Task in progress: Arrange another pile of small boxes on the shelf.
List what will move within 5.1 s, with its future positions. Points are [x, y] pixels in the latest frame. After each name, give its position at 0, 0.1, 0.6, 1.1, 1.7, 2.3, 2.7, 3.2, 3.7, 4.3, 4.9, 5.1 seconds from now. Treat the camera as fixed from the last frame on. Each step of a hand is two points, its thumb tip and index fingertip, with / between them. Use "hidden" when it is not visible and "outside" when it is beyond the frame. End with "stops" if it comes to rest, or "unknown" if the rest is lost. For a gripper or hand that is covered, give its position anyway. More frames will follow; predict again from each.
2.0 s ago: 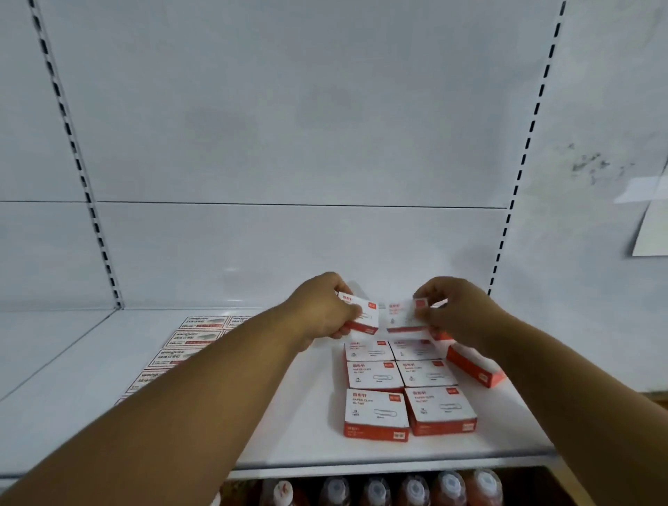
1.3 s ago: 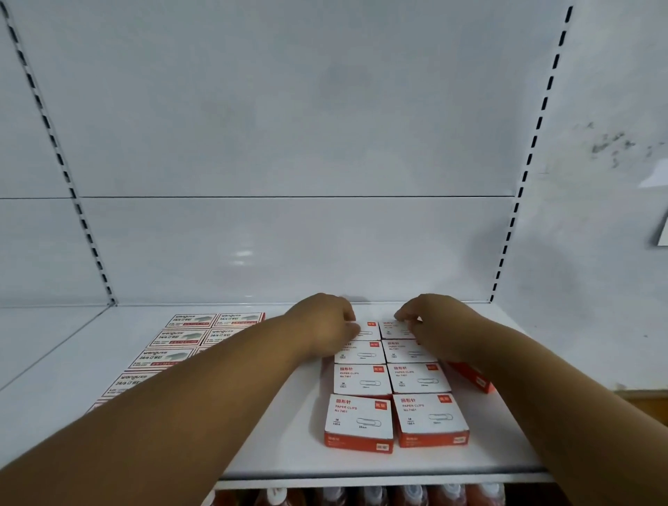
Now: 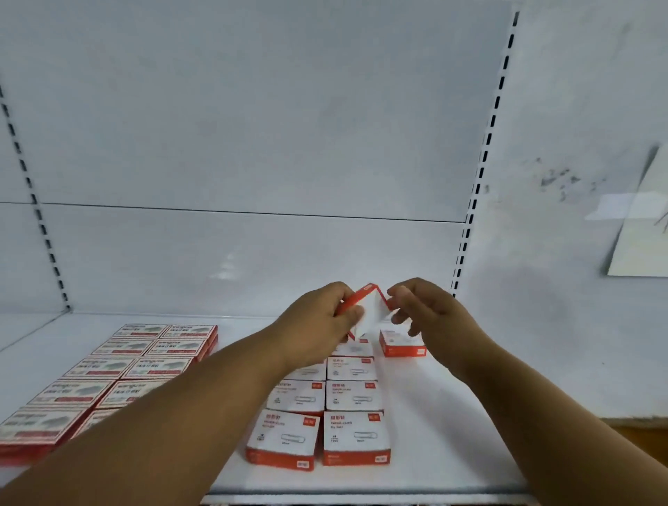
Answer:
white and red paper clip box: [365, 310] [352, 309] [318, 295] [314, 295] [305, 300] [306, 322] [310, 328] [309, 327] [315, 328] [311, 330] stops
white and red paper clip box: [402, 342] [402, 342] [392, 319] [370, 304] [366, 302] [356, 320] [358, 330] [350, 330] [350, 331] [343, 329] stops
left hand: [361, 308]/[361, 306] [341, 300]/[348, 307] [318, 294]/[323, 296] [325, 312]/[318, 275] [310, 318]/[316, 283] [307, 332]/[312, 309] [294, 325]/[306, 315] [295, 323]/[307, 313] [311, 309]/[308, 314] [305, 315]/[300, 311] [299, 308]/[308, 318] [302, 310]/[313, 323]
right hand: [392, 298]/[388, 301] [391, 320]/[387, 312] [386, 307]/[391, 307] [373, 298]/[381, 287] [366, 305]/[369, 290] [345, 311]/[341, 298] [363, 309]/[352, 306] [371, 313]/[354, 313] [368, 318]/[357, 321] [355, 318]/[348, 329] [361, 307]/[350, 324] [357, 307]/[345, 335]

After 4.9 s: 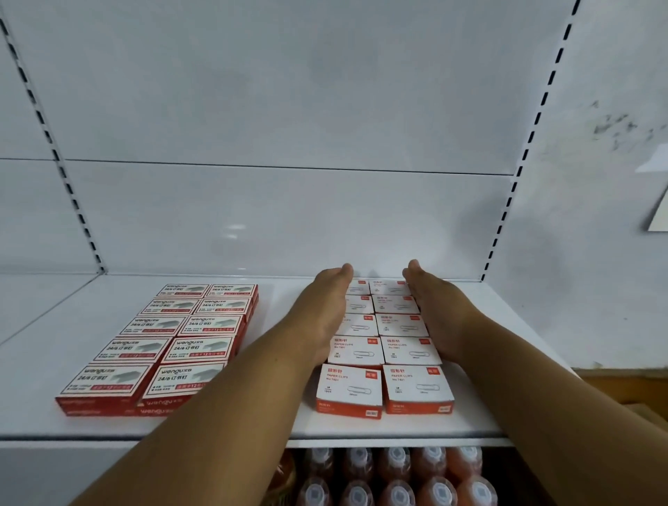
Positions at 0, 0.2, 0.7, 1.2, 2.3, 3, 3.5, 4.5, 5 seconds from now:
left hand: [348, 266]/[356, 276] [351, 268]/[360, 280] [338, 297]/[350, 296] [350, 311]/[354, 297] [374, 406]/[368, 344] [343, 338]/[342, 322] [345, 341]/[341, 328] [341, 322]/[332, 307] [336, 302]/[336, 289]
right hand: [409, 265]/[396, 282] [406, 264]/[392, 293] [426, 279]/[412, 288] [425, 284]/[406, 297] [426, 417]/[431, 375] [421, 343]/[424, 345] [419, 344]/[425, 347] [408, 317]/[421, 324] [403, 303]/[410, 307]

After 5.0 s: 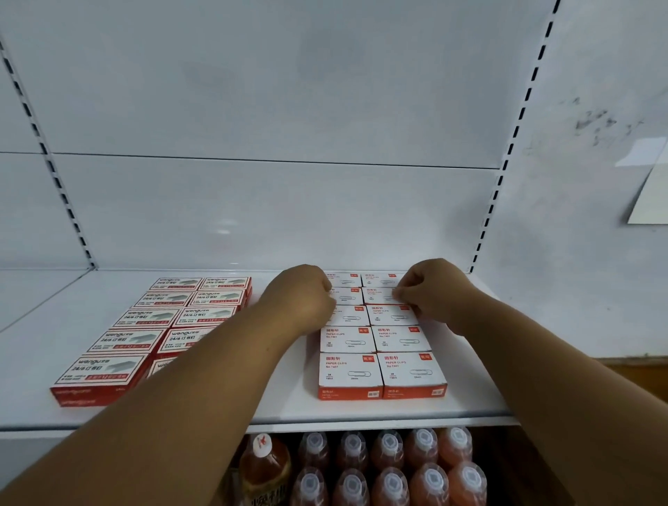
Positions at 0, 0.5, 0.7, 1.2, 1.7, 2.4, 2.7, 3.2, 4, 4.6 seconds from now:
left hand: [329, 292]/[328, 280] [330, 293]/[332, 287] [330, 295]/[333, 288] [332, 278]/[340, 281] [354, 284]/[349, 283] [361, 300]/[353, 283] [363, 297]/[356, 276] [369, 388]/[378, 344] [325, 397]/[331, 352] [137, 392]/[147, 337]
right hand: [394, 293]/[401, 297] [393, 294]/[399, 295] [393, 293]/[402, 295] [392, 271]/[385, 277] [381, 275]/[380, 282] [377, 296]/[370, 281] [377, 294]/[370, 280] [414, 395]/[396, 352] [350, 368]/[341, 331] [179, 388]/[204, 365]

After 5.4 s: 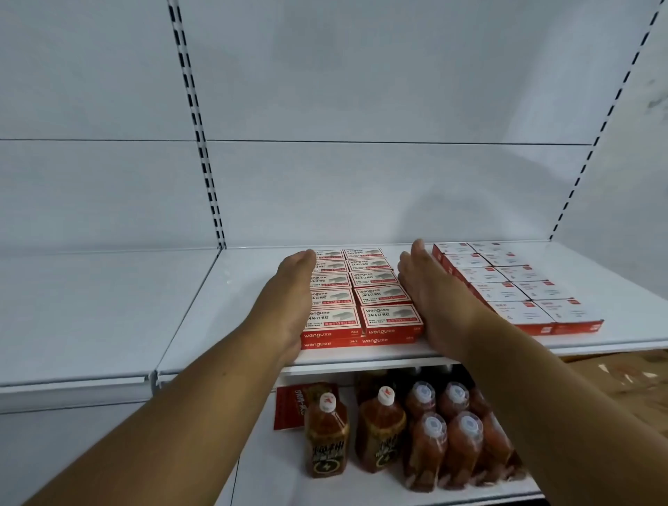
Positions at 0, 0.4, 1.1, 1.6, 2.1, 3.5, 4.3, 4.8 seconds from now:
left hand: [311, 251]/[327, 258] [304, 243]/[325, 259] [315, 226]/[324, 245] [323, 240]/[323, 232] [321, 251]/[336, 243] [314, 294]/[312, 294] [340, 327]/[339, 296] [377, 328]/[378, 272]
right hand: [408, 251]/[394, 256] [414, 223]/[401, 238] [389, 216]/[381, 239] [374, 238]/[368, 257] [369, 249]/[365, 246] [390, 290]/[404, 296] [380, 326]/[400, 302] [410, 229]/[391, 249]

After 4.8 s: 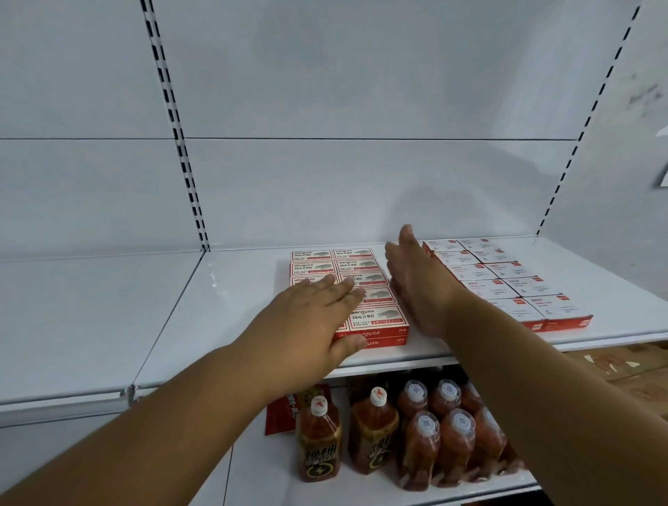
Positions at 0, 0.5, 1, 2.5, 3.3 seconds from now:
left hand: [367, 332]/[368, 273] [370, 334]/[368, 276] [301, 241]/[320, 261] [304, 231]/[325, 255] [321, 244]/[317, 259]
right hand: [399, 228]/[380, 248] [394, 233]/[374, 248] [382, 220]/[373, 235] [370, 218]/[358, 259] [345, 230]/[347, 258]

